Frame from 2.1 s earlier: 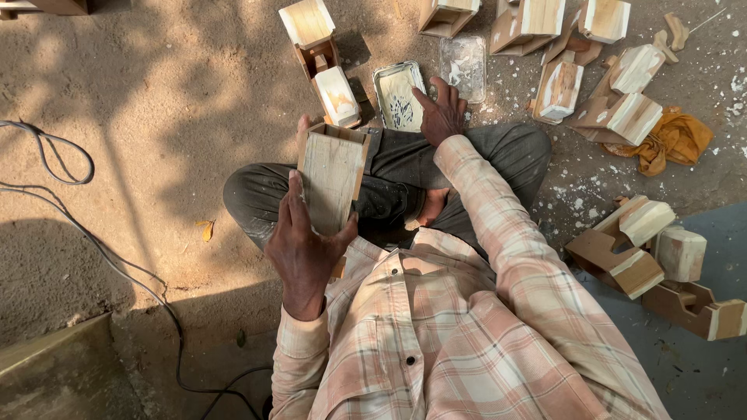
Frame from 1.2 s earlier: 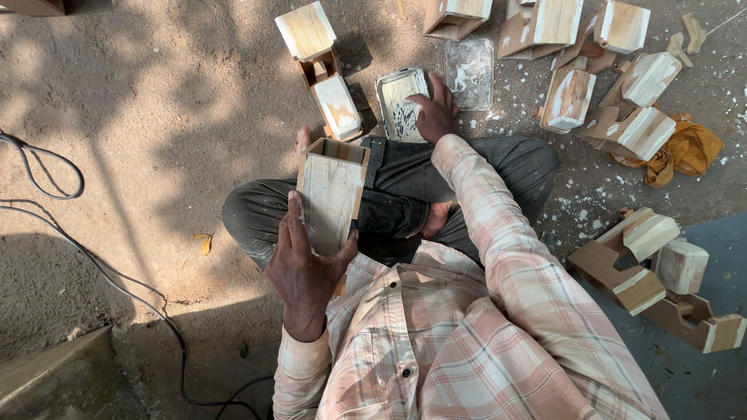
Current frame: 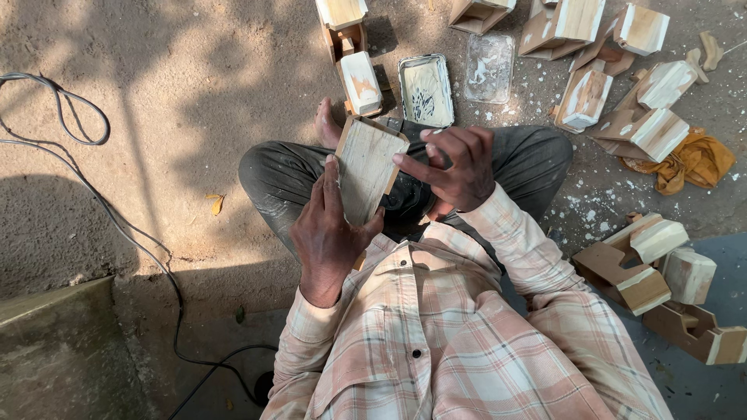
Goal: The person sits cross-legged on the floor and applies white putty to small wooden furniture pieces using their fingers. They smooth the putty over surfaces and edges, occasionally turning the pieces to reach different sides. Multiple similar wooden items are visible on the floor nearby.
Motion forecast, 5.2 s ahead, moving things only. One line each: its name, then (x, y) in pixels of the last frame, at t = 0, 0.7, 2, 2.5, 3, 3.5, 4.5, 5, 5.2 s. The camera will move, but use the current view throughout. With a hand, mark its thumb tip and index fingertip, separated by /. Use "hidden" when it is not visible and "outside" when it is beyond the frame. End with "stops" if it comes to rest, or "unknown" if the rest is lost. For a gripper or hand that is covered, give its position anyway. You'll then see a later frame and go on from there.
right hand: (434, 146)/(395, 157) (430, 172)/(398, 170) (444, 104)/(429, 80) (435, 102)/(424, 88) (431, 161)/(419, 147) (435, 166)/(399, 167) (419, 187)/(391, 180) (416, 193)/(390, 193) (418, 187)/(395, 178)

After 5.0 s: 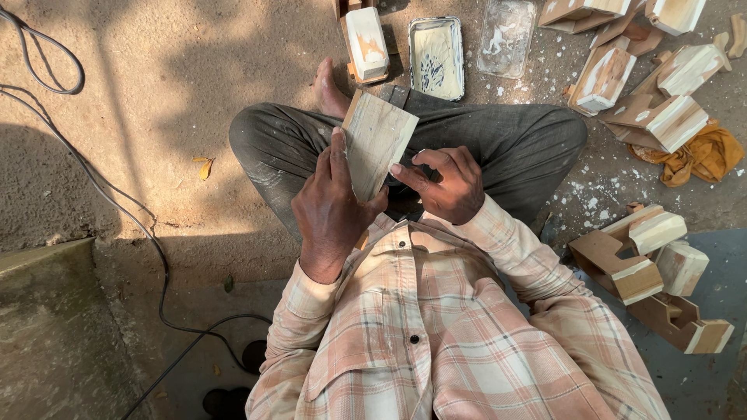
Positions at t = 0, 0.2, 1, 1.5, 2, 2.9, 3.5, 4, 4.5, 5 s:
wooden box-shaped piece with long base and crossbar: (372, 148) (374, 148) (376, 149) (378, 171) (384, 191) (391, 99) (358, 106) (365, 106) (372, 107) (369, 113)
left hand: (385, 195)/(336, 130) (386, 195)/(337, 130) (387, 193)/(335, 127) (366, 216)/(372, 126) (354, 208)/(404, 135) (327, 157)/(392, 146) (331, 171)/(373, 149) (331, 168)/(370, 147) (334, 169)/(368, 146) (332, 175)/(362, 151)
right hand: (419, 170)/(392, 169) (421, 163)/(399, 153) (415, 186)/(410, 159) (444, 165)/(451, 71) (454, 210)/(411, 114) (423, 184)/(484, 85) (391, 197)/(434, 104) (390, 205)/(390, 140) (396, 208)/(414, 142) (419, 202)/(441, 136)

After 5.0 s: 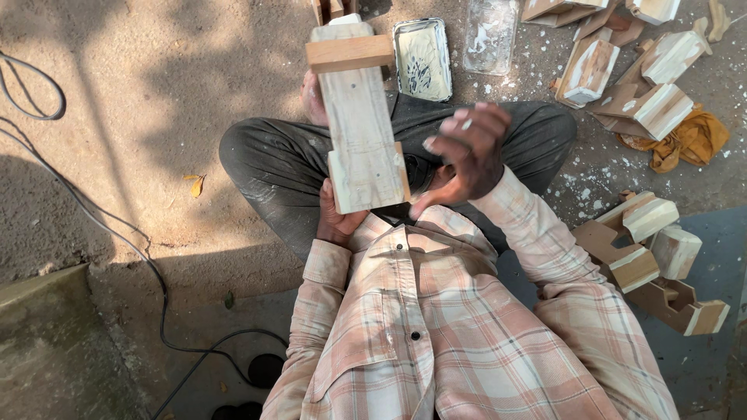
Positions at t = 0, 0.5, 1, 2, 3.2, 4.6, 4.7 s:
wooden box-shaped piece with long base and crossbar: (358, 119) (317, 132) (328, 145) (353, 126) (356, 120) (350, 114) (351, 112)
left hand: (326, 183)/(353, 157) (310, 170)/(333, 154) (312, 189)/(334, 175) (323, 189)/(352, 166) (324, 183)/(352, 159) (319, 179)/(352, 158) (319, 178)/(352, 158)
right hand: (416, 208)/(434, 141) (443, 81)/(433, 56) (438, 78)/(421, 49) (416, 160)/(406, 147) (426, 143)/(391, 137) (384, 212)/(378, 163) (386, 208)/(382, 166)

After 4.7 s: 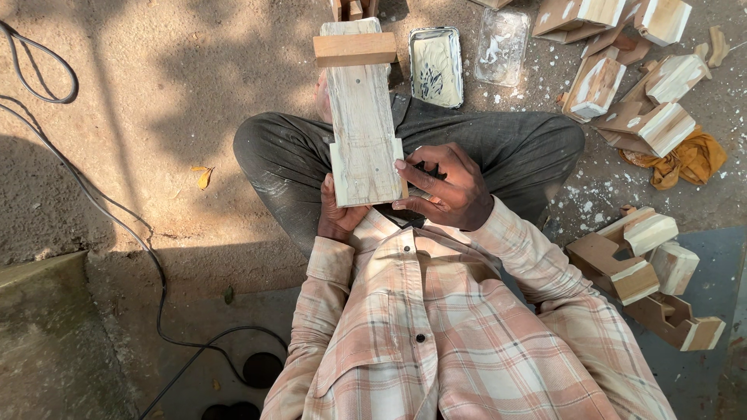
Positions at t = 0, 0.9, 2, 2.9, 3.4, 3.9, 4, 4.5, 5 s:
wooden box-shaped piece with long base and crossbar: (362, 114) (365, 114) (342, 119) (335, 140) (342, 136) (356, 123) (358, 120) stops
left hand: (327, 178)/(360, 160) (328, 178)/(359, 158) (328, 177)/(350, 160) (315, 181)/(343, 165) (322, 184)/(343, 171) (324, 185)/(355, 165) stops
right hand: (396, 208)/(396, 165) (398, 206)/(402, 190) (433, 136)/(447, 108) (448, 89)/(430, 57) (446, 92)/(442, 71) (413, 187)/(404, 185) (415, 188)/(405, 187) (418, 177)/(401, 178) (420, 192)/(409, 194)

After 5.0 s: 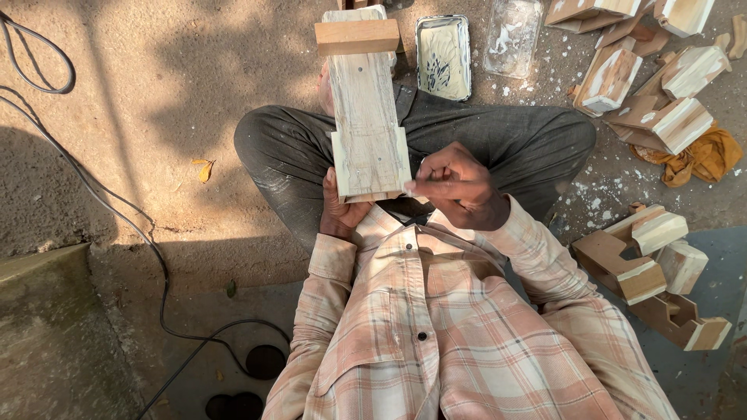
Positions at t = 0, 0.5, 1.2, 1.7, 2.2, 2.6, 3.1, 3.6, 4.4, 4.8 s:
wooden box-shaped piece with long base and crossbar: (364, 107) (360, 103) (353, 93) (355, 92) (353, 90) (355, 90) (358, 91) (350, 97) (348, 99) (317, 107)
left hand: (330, 174)/(359, 155) (327, 162)/(366, 142) (337, 159)/(369, 140) (338, 160)/(370, 141) (336, 161)/(369, 142) (339, 160)/(367, 144) (339, 159)/(369, 143) (329, 161)/(363, 139) (322, 160)/(361, 135) (299, 169)/(339, 140)
right hand: (425, 189)/(414, 191) (417, 181)/(416, 161) (356, 177)/(370, 123) (353, 171)/(374, 118) (351, 172)/(373, 122) (354, 170)/(361, 127) (354, 168)/(358, 129) (376, 159)/(387, 119) (415, 140)/(428, 99) (464, 87)/(461, 60)

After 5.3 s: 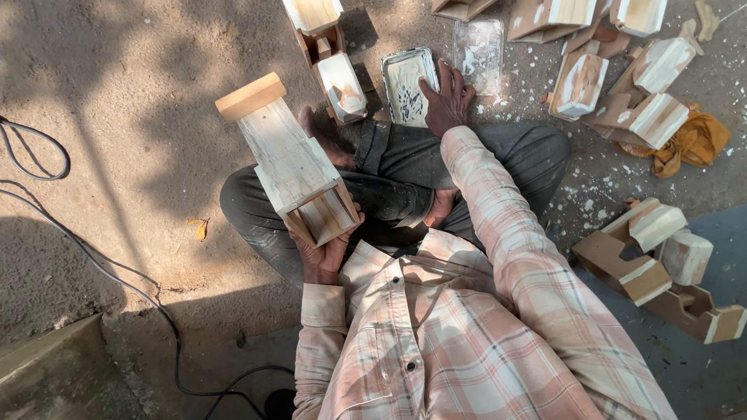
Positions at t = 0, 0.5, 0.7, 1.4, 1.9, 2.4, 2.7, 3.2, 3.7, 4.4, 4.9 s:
wooden box-shaped piece with long base and crossbar: (292, 163) (292, 162) (292, 160) (295, 148) (303, 150) (308, 152) (312, 152) (318, 141) (323, 139) (324, 139) (316, 145)
left hand: (290, 235)/(329, 191) (290, 235)/(329, 191) (291, 232)/(327, 185) (278, 206)/(336, 174) (283, 206)/(342, 178) (285, 208)/(347, 182) (290, 208)/(351, 183) (297, 199)/(351, 180) (300, 199)/(348, 180) (301, 197)/(345, 175) (300, 203)/(353, 176)
right hand: (434, 104)/(417, 78) (438, 105)/(421, 92) (433, 97)/(428, 77) (397, 208)/(383, 208) (395, 203)/(377, 209) (402, 209)/(379, 214) (397, 220)/(384, 225) (368, 230)/(342, 235) (369, 233)/(341, 241) (385, 244)/(381, 241) (368, 243)/(356, 255)

